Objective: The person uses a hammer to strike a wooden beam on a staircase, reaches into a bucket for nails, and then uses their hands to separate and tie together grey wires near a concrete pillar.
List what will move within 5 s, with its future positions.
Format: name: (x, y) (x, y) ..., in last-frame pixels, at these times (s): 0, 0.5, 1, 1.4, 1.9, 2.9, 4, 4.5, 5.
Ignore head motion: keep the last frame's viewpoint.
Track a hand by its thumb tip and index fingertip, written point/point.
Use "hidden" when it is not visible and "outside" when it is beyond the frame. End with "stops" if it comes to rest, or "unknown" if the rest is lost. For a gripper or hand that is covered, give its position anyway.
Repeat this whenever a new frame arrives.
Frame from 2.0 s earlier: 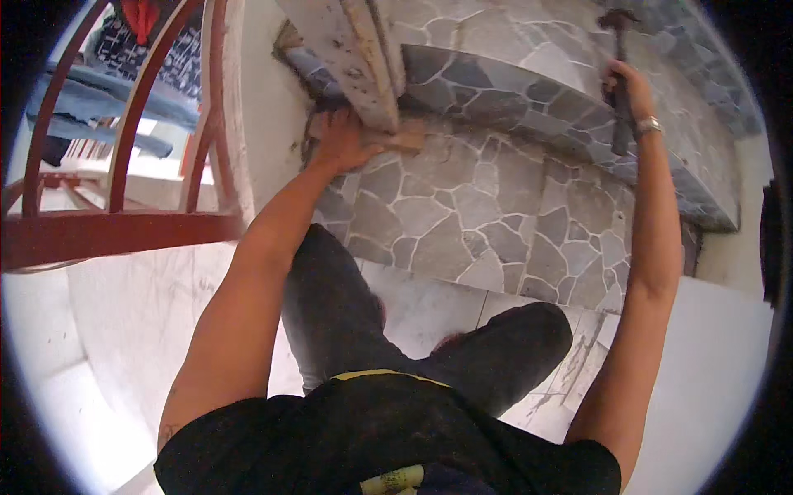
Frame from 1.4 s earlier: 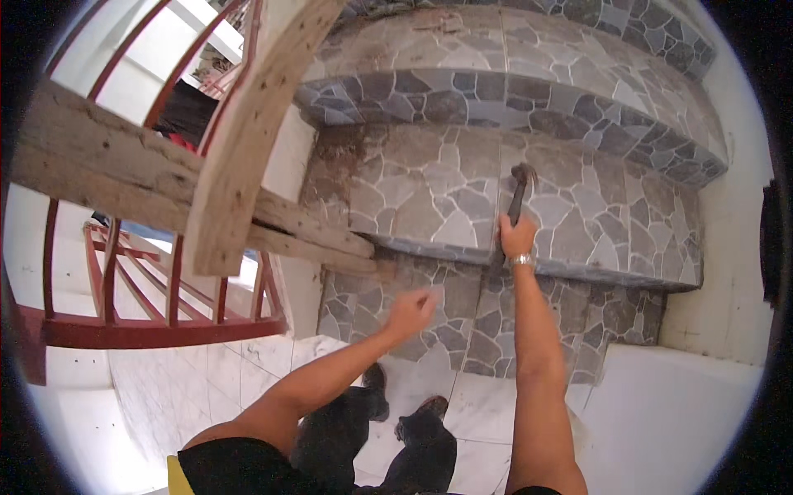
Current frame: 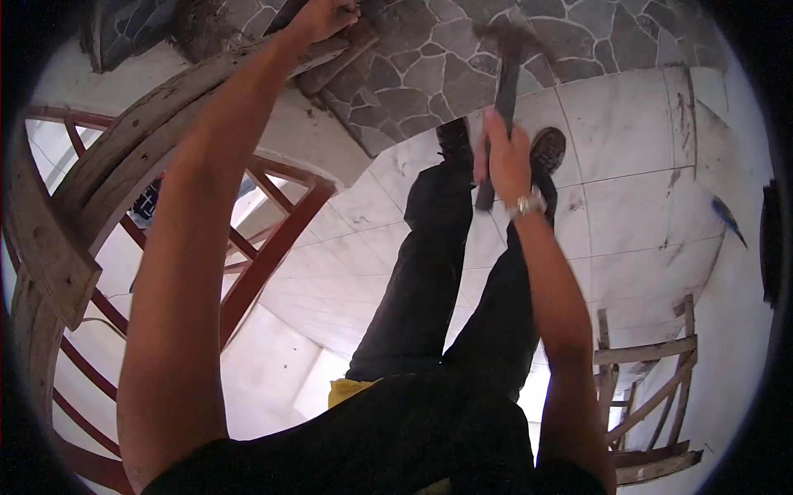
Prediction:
claw hammer with dark handle: (504, 101) (404, 82) (393, 74) (389, 81) (372, 86) (384, 81) (389, 66) (377, 72) (356, 74)
left hand: (356, 13)/(351, 9) (338, 28)/(336, 21) (357, 38)/(361, 24) (356, 38)/(355, 31) (321, 93)/(314, 82) (183, 114)/(174, 87) (194, 75)/(182, 78) (203, 72)/(187, 76) (194, 87)/(172, 86)
right hand: (485, 107)/(482, 141) (397, 85)/(393, 108) (381, 61)/(387, 81) (382, 69)/(387, 87) (369, 69)/(367, 95) (372, 77)/(361, 106) (354, 82)/(365, 90) (372, 66)/(383, 94) (354, 66)/(357, 103)

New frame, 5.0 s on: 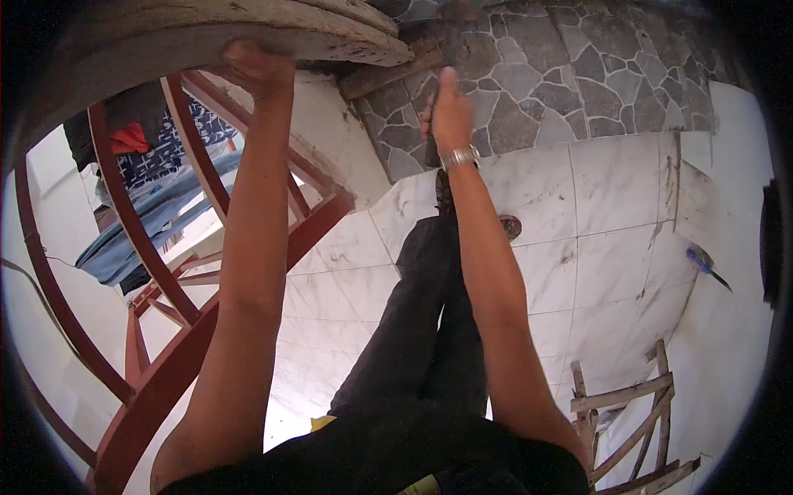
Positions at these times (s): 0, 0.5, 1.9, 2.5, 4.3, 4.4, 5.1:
claw hammer with dark handle: (445, 77) (494, 66) (457, 83) (487, 72) (644, 365) (647, 370) (683, 283)
left hand: (274, 13)/(240, 6) (266, 21)/(222, 9) (293, 6)/outside (289, 29)/(253, 21) unknown
right hand: (449, 68)/(431, 107) (478, 66)/(440, 94) (460, 73)/(455, 105) (482, 68)/(448, 98) (622, 371)/(623, 381) (628, 370)/(630, 381) (669, 293)/(666, 298)

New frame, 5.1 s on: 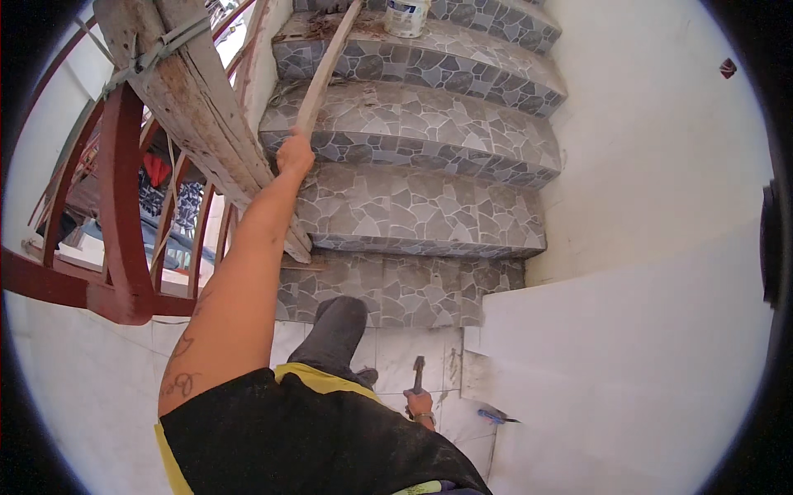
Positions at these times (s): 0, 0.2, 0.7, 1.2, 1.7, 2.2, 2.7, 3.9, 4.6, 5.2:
claw hammer with dark handle: (418, 385) (421, 394) (471, 425) (514, 246) (539, 177) (555, 114) (514, 27) (418, 0) (411, 6) (412, 6)
left hand: (303, 144)/(289, 127) (304, 145)/(290, 131) (306, 151)/(289, 140) (304, 183)/(293, 173) (417, 181)/(407, 190) (478, 109)/(480, 117) (387, 46)/(379, 53) (408, 22)/(410, 22) (405, 15)/(403, 16) (411, 18)/(406, 19)
right hand: (408, 389)/(408, 393) (410, 397)/(409, 401) (458, 425)/(456, 434) (510, 252)/(521, 262) (544, 179)/(533, 172) (558, 117)/(558, 126) (515, 24)/(512, 30) outside/(411, 1) (417, 2)/(411, 8) (420, 0)/(413, 9)

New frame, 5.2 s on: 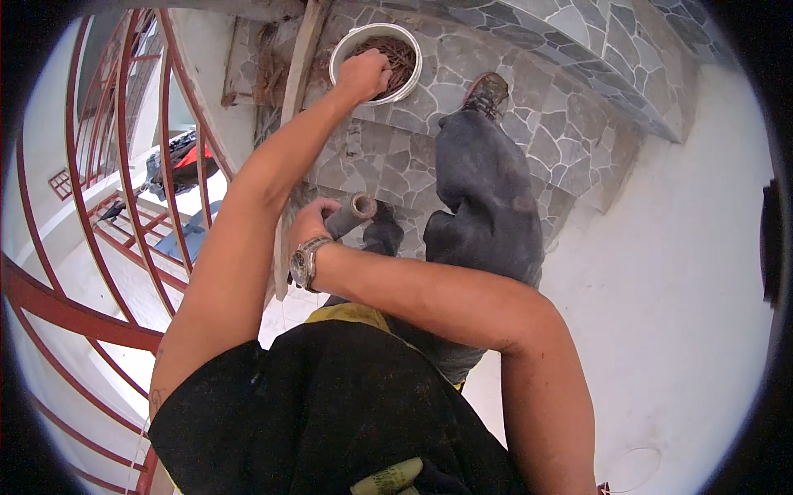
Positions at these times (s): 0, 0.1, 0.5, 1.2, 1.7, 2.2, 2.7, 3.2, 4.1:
claw hammer with dark handle: (327, 228) (329, 226) (334, 238) (393, 270) (408, 288) (371, 313) (302, 298) (320, 318) (316, 325)
thin rusty nail: hidden hidden (309, 95) (321, 341) hidden hidden hidden (296, 265) (297, 267)
left hand: (393, 72)/(387, 68) (386, 71)/(379, 68) (293, 110)/(296, 113) (312, 340)/(311, 340) (288, 307)/(288, 302) (274, 288)/(275, 279) (275, 273)/(275, 265) (294, 267)/(297, 264) (295, 271)/(298, 269)
right hand: (327, 250)/(327, 238) (330, 249)/(329, 238) (313, 255)/(317, 241) (383, 274)/(384, 261) (398, 282)/(401, 287) (366, 305)/(365, 310) (294, 292)/(296, 295) (320, 312)/(319, 313) (316, 318)/(314, 318)

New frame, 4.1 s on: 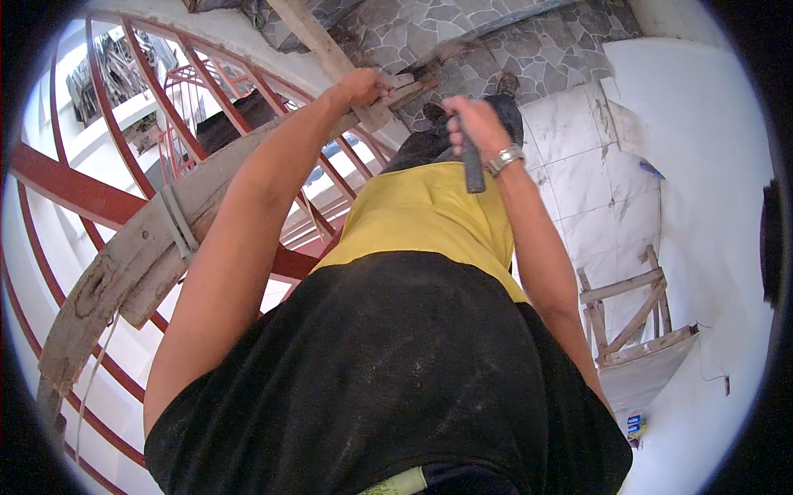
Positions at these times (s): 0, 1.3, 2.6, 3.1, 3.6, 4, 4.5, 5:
claw hammer with dark handle: (463, 124) (447, 125) (443, 127) (451, 129) (451, 130) (616, 62) (516, 109) (570, 137)
left hand: (386, 91)/(390, 91) (388, 91)/(391, 90) (396, 92)/(397, 88) (397, 91)/(398, 87) (344, 147)/(337, 145) (317, 107)/(313, 103) (318, 107)/(312, 104) (312, 113)/(306, 110)
right hand: (450, 99)/(451, 112) (438, 99)/(434, 111) (435, 106)/(438, 118) (436, 112)/(440, 123) (426, 115)/(439, 122) (566, 52)/(572, 71) (496, 103)/(509, 121) (552, 136)/(558, 148)

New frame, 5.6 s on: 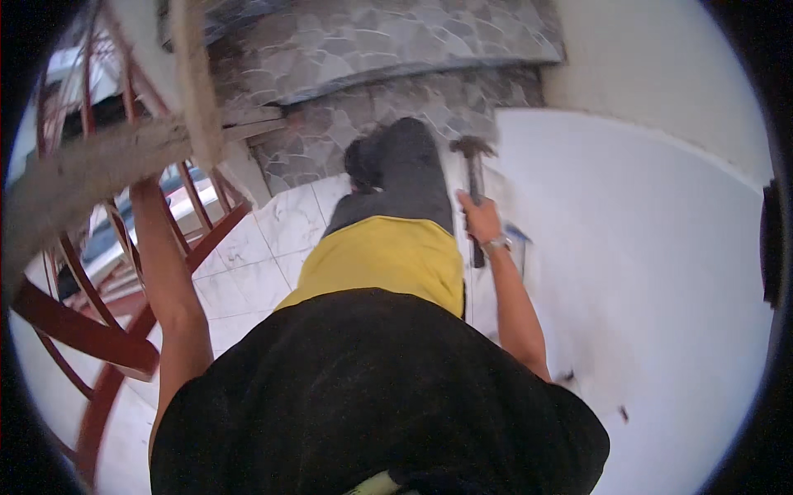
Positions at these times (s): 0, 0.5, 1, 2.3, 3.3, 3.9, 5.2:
claw hammer with dark handle: (476, 198) (482, 203) (513, 252) (465, 176) (216, 230) (120, 210) (365, 173)
left hand: (144, 118)/(141, 113) (258, 173)/(262, 171) (502, 97)/(500, 96) (269, 185)/(266, 170) unknown
right hand: (461, 190)/(468, 210) (468, 207)/(483, 202) (508, 255)/(520, 262) (453, 179)/(464, 185) (198, 225)/(219, 240) (82, 200)/(115, 220) (357, 153)/(350, 175)

